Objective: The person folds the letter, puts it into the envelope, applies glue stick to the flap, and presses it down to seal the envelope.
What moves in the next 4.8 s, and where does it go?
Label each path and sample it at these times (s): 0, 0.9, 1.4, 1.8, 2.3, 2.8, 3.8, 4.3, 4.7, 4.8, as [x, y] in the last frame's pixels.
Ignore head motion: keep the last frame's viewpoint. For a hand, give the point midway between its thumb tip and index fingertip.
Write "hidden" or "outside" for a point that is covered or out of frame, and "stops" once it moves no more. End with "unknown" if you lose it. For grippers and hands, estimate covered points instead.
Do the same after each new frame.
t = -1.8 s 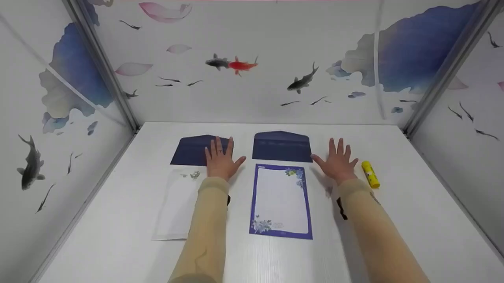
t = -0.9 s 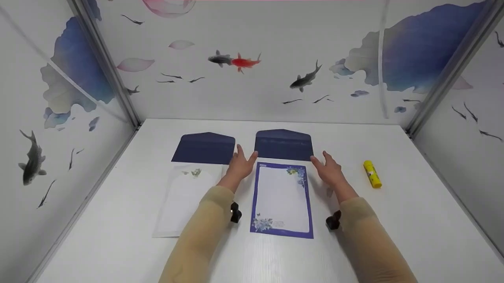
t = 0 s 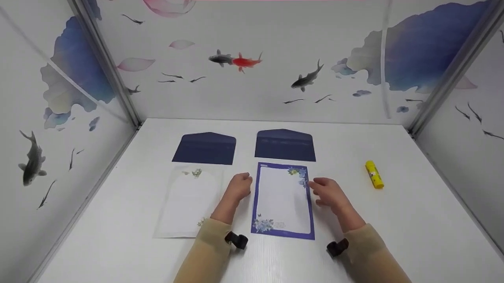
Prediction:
purple-bordered letter paper: [283, 199] [283, 199] [285, 198] [285, 194] [288, 186] [287, 183] [286, 199] stops
left hand: [254, 176] [257, 179] [262, 179] [261, 177] [266, 181] [264, 179] [268, 179] [268, 175] [269, 181] [269, 181]

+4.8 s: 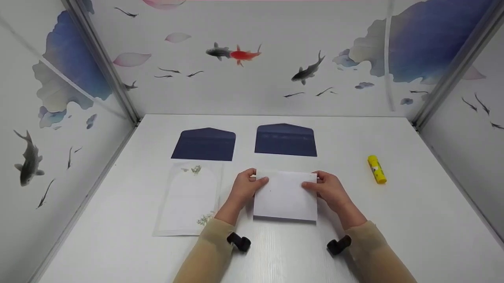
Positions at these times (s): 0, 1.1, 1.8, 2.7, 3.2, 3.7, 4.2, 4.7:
purple-bordered letter paper: [286, 195] [289, 212] [285, 180] [290, 179] [291, 180] [290, 190] [287, 188] [291, 201]
left hand: [269, 177] [283, 191] [270, 171] [275, 175] [273, 174] [273, 178] [275, 175] [282, 178]

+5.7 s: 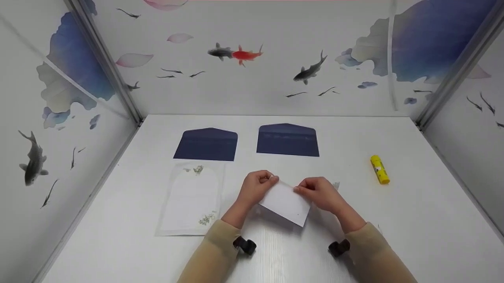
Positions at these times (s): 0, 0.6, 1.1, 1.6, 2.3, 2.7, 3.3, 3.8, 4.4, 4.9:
purple-bordered letter paper: [286, 202] [283, 199] [292, 194] [305, 195] [293, 177] [293, 172] [288, 175] [292, 179] [295, 181] [303, 174]
left hand: [281, 181] [276, 178] [280, 184] [289, 201] [286, 185] [288, 189] [284, 185] [285, 186] [288, 189] [280, 166]
right hand: [299, 192] [305, 195] [311, 181] [317, 171] [302, 179] [299, 190] [303, 193] [305, 181] [307, 180] [316, 175]

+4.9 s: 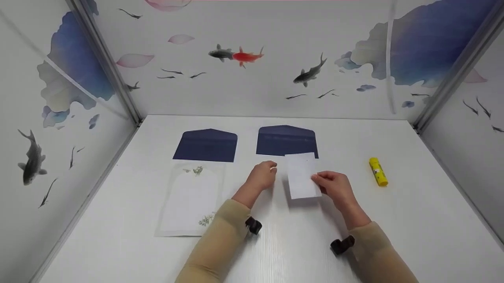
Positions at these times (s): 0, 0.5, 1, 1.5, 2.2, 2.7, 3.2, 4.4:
purple-bordered letter paper: [302, 175] [302, 176] [303, 177] [303, 176] [311, 170] [318, 168] [322, 173] [313, 174]
dark blue envelope: [287, 141] [287, 141] [287, 143] [285, 147] [284, 154] [288, 168] [292, 185] [296, 201]
left hand: [280, 168] [279, 155] [281, 158] [282, 161] [285, 171] unknown
right hand: [316, 176] [316, 176] [315, 177] [315, 176] [324, 171] [330, 169] [334, 172] [325, 174]

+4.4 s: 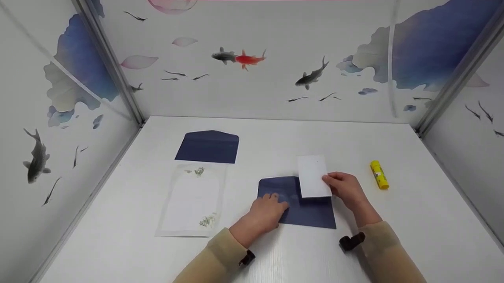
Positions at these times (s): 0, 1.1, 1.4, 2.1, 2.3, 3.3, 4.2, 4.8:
purple-bordered letter paper: [314, 176] [310, 174] [307, 172] [307, 171] [305, 171] [297, 177] [290, 190] hidden
left hand: [285, 214] [279, 207] stops
right hand: [326, 176] [321, 174] [319, 173] [319, 172] [318, 172] [310, 173] [303, 189] [302, 192]

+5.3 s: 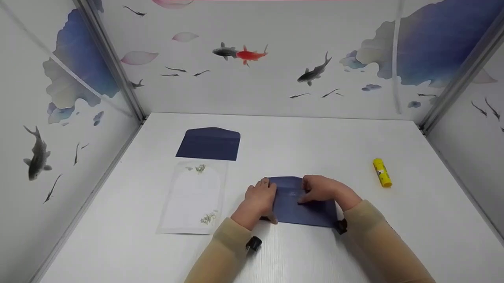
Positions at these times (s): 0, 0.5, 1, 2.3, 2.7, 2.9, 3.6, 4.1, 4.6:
dark blue envelope: [298, 201] [299, 202] [296, 200] [297, 188] stops
left hand: [279, 204] [279, 205] [280, 204] [295, 211] [295, 216] stops
right hand: [304, 196] [306, 195] [300, 222] [304, 211] [303, 211] [304, 210] [368, 157] [389, 169] [385, 172]

